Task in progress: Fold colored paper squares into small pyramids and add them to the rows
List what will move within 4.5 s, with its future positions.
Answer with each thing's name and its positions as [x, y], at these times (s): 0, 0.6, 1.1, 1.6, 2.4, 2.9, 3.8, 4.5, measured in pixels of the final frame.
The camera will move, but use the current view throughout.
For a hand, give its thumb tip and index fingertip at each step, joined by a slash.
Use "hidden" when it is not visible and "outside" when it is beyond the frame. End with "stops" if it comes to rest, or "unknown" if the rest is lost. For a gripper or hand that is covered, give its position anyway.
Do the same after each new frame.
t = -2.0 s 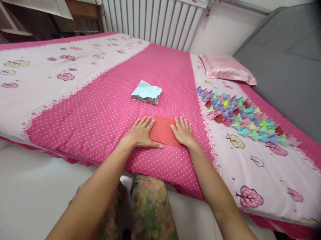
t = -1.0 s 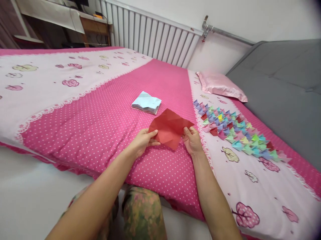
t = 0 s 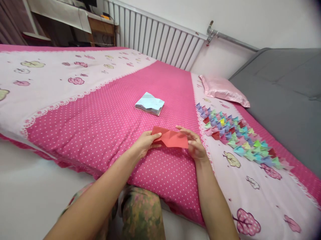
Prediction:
red paper square: [171, 138] [170, 144] [169, 142] [176, 126] [161, 139] [164, 137] [168, 134] [171, 140]
left hand: [163, 135]/[165, 134] [167, 134]/[167, 140] [162, 130]/[161, 127] [162, 128]/[160, 129] [156, 132]/[160, 130] [161, 131]/[168, 129] [170, 135]/[174, 135] [170, 136]/[170, 141]
right hand: [188, 139]/[180, 131] [178, 143]/[177, 141] [177, 142]/[178, 140] [183, 133]/[183, 132] [168, 143]/[163, 137] [167, 142]/[165, 140] [170, 138]/[167, 138] [177, 134]/[179, 134]

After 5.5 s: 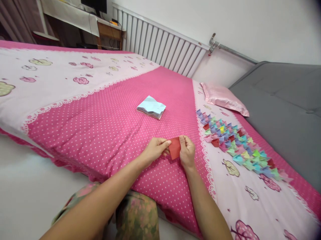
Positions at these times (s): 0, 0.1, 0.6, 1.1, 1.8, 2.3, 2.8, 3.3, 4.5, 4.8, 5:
red paper square: [175, 147] [174, 147] [174, 146] [179, 145] [173, 147] [168, 137] [163, 134] [166, 133] [163, 130] [160, 129] [163, 130]
left hand: [175, 141]/[173, 150] [176, 145]/[173, 152] [179, 156]/[175, 157] [175, 148]/[173, 151] [169, 140]/[178, 149] [165, 140]/[169, 138] [156, 128]/[166, 128] [161, 130]/[171, 131] [166, 138]/[168, 140] [160, 134]/[162, 137] [160, 136]/[162, 137]
right hand: [182, 137]/[179, 143] [180, 137]/[178, 144] [182, 137]/[179, 143] [186, 135]/[183, 141] [183, 139]/[178, 132] [170, 146]/[173, 134] [172, 144]/[171, 142] [175, 141]/[177, 141] [177, 138]/[180, 138] [186, 135]/[188, 133] [179, 140]/[182, 129]

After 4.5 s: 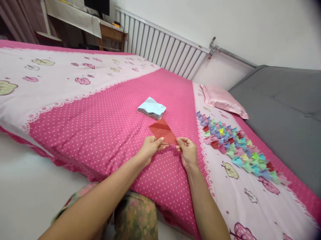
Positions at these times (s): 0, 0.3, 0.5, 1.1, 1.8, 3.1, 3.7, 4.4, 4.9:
red paper square: [163, 131] [160, 129] [163, 131] [177, 146] [169, 141] [173, 138] [169, 134] [177, 141] [170, 131]
left hand: [166, 139]/[168, 141] [160, 135]/[162, 137] [160, 137]/[163, 138] [169, 145]/[174, 141] [165, 142]/[168, 136] [174, 147]/[173, 145] [170, 141]/[169, 143] [174, 148]/[171, 152] [164, 132]/[163, 135]
right hand: [177, 139]/[180, 139] [186, 137]/[188, 134] [179, 142]/[183, 130] [176, 148]/[177, 146] [173, 147]/[173, 142] [180, 139]/[188, 135] [183, 138]/[186, 131] [178, 142]/[177, 142] [181, 146]/[175, 136]

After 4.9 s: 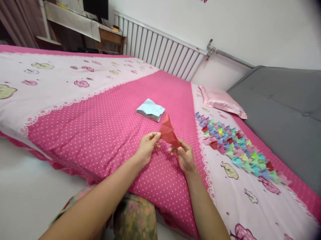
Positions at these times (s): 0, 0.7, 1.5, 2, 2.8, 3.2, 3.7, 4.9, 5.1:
red paper square: [169, 132] [177, 149] [174, 149] [172, 145] [167, 150] [165, 153] [163, 151] [166, 152] [166, 151]
left hand: [163, 134]/[162, 136] [172, 145]/[168, 149] [168, 144]/[169, 146] [178, 152]/[175, 142] [162, 150]/[171, 141] [163, 156]/[165, 146] [163, 155]/[160, 143] [161, 154]/[162, 147] [162, 155]/[165, 152]
right hand: [179, 147]/[173, 137] [186, 140]/[180, 139] [167, 148]/[171, 137] [169, 145]/[169, 139] [171, 148]/[167, 143] [169, 161]/[163, 146] [165, 155]/[161, 143] [172, 156]/[169, 148] [173, 156]/[169, 148]

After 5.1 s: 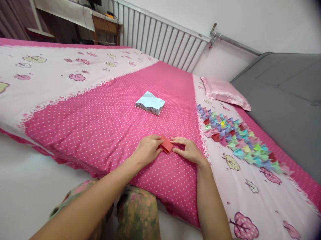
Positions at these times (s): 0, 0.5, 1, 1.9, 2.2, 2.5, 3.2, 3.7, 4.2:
red paper square: [166, 145] [165, 144] [164, 144] [164, 144] [163, 144] [162, 143] [166, 137] [166, 137] [169, 137]
left hand: [162, 148]/[165, 145] [159, 143]/[161, 145] [158, 141]/[155, 140] [156, 141]/[158, 142] [152, 141]/[157, 142] [152, 141]/[160, 138] [168, 141]/[169, 139] [167, 142]/[168, 140] [171, 145]/[172, 145]
right hand: [173, 149]/[169, 141] [172, 149]/[170, 141] [170, 142]/[170, 141] [172, 143]/[167, 141] [177, 147]/[167, 140] [170, 143]/[166, 139] [171, 141]/[173, 128] [174, 140]/[172, 135] [170, 143]/[172, 139]

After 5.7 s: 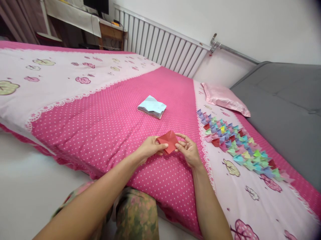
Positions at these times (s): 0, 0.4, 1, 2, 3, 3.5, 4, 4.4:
left hand: [172, 145]/[170, 146] [169, 144]/[169, 138] [170, 146]/[170, 140] [171, 144]/[173, 148] [172, 141]/[173, 144] stops
right hand: [176, 144]/[175, 134] [176, 144]/[178, 131] [175, 144]/[176, 135] [172, 146]/[173, 145] [173, 144]/[177, 136] [172, 146]/[173, 139] [174, 145]/[173, 143] [174, 146]/[172, 145]

